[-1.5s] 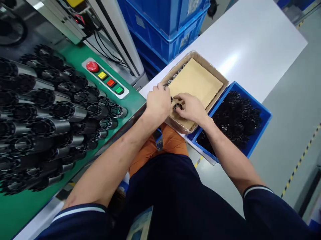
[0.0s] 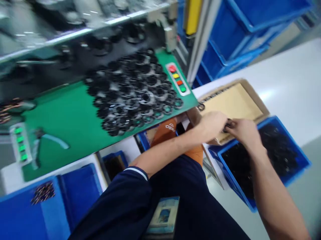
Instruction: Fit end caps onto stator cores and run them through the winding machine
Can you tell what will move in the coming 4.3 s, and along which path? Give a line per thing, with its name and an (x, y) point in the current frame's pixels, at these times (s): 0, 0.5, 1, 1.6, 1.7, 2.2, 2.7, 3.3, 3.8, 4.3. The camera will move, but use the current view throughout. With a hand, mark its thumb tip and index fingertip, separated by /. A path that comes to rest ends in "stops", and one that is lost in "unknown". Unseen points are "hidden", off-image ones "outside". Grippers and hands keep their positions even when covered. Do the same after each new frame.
pair of capped stator cores: (230, 125) (87, 73) (107, 80) (103, 80) (110, 81) (110, 81) (110, 81) (110, 81) hidden hidden
pair of capped stator cores: hidden (156, 171) (101, 164) (70, 147) (68, 132) (104, 113) (97, 106) (97, 106) hidden hidden
tan cardboard sheet: (233, 105) (233, 105) (233, 105) (233, 105) (233, 105) (233, 105) (233, 105) (233, 105) (233, 105) (222, 114)
left hand: (218, 122)/(218, 126) (152, 178)/(161, 168) (98, 170)/(106, 160) (63, 154)/(69, 145) (62, 139)/(69, 128) (95, 114)/(100, 112) (61, 98)/(67, 102) (76, 90)/(84, 80) unknown
right hand: (224, 127)/(221, 126) (59, 81)/(54, 71) (95, 86)/(87, 81) (91, 81)/(83, 79) (65, 69)/(69, 65) (164, 114)/(168, 106) (160, 134)/(153, 131) (97, 119)/(100, 121) (175, 106)/(176, 99) (245, 110)/(252, 108)

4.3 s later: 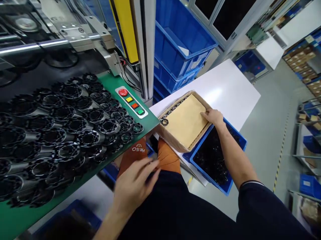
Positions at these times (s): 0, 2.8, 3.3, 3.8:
black-capped stator core: (165, 122) (118, 129) (113, 125) (113, 125)
right hand: (202, 115)/(206, 112) (108, 137)/(100, 135) unknown

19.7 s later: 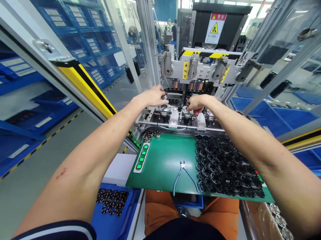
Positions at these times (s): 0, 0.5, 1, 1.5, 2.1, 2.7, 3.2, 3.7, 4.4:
copper-wound stator: (164, 97) (159, 153) (161, 153) (161, 153) (161, 153) (159, 154) (152, 152) stops
copper-wound stator: (189, 107) (169, 155) (170, 155) (170, 155) (170, 155) (169, 155) (159, 152) stops
red-wound stator: (214, 112) (214, 112) (214, 112) (213, 111) (226, 94) (156, 163) (151, 157) stops
red-wound stator: (239, 114) (239, 114) (239, 114) (234, 114) (241, 129) (170, 166) (158, 159) stops
black-capped stator core: hidden hidden hidden hidden hidden hidden hidden (209, 187) (183, 175)
black-capped stator core: hidden hidden hidden hidden hidden hidden hidden (217, 191) (282, 198)
left hand: (167, 102)/(163, 99) (158, 160)/(158, 156) (211, 112)/(211, 107) (216, 117)/(209, 113) (229, 102)/(217, 102) (160, 167)/(158, 161) (153, 161)/(152, 154) (202, 186)/(204, 179) (183, 182)/(177, 171)
right hand: (183, 111)/(186, 107) (170, 165)/(170, 156) (238, 107)/(241, 106) (231, 122)/(233, 121) (241, 140)/(246, 144) (164, 174)/(167, 163) (152, 163)/(156, 154) (218, 200)/(214, 197) (275, 203)/(289, 195)

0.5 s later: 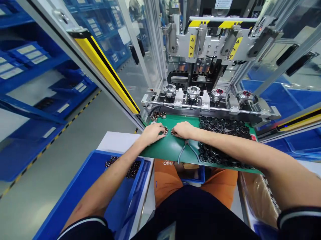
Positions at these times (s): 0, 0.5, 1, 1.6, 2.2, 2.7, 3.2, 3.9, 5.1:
copper-wound stator: (165, 131) (166, 130) (166, 130) (166, 130) (165, 131) (158, 130) stops
copper-wound stator: (174, 132) (175, 132) (175, 132) (175, 132) (174, 132) (164, 130) stops
red-wound stator: (219, 92) (219, 92) (219, 92) (233, 69) (163, 139) (157, 134) stops
red-wound stator: (246, 94) (246, 94) (241, 95) (245, 106) (174, 141) (164, 135) stops
black-capped stator core: hidden hidden hidden hidden hidden hidden (208, 155) (186, 144) (165, 147)
black-capped stator core: hidden hidden hidden hidden hidden hidden (215, 159) (275, 164) (286, 173)
left hand: (164, 136)/(164, 133) (216, 90)/(216, 84) (221, 98)/(215, 93) (236, 78)/(224, 79) (166, 142)/(164, 137) (160, 137)/(158, 131) (203, 155)/(204, 149) (186, 150)/(180, 141) (167, 153)/(166, 140)
right hand: (174, 140)/(174, 133) (245, 85)/(249, 84) (237, 103)/(239, 102) (243, 116)/(247, 119) (170, 147)/(172, 138) (159, 139)/(162, 132) (215, 164)/(212, 163) (267, 168)/(281, 161) (281, 172)/(287, 170)

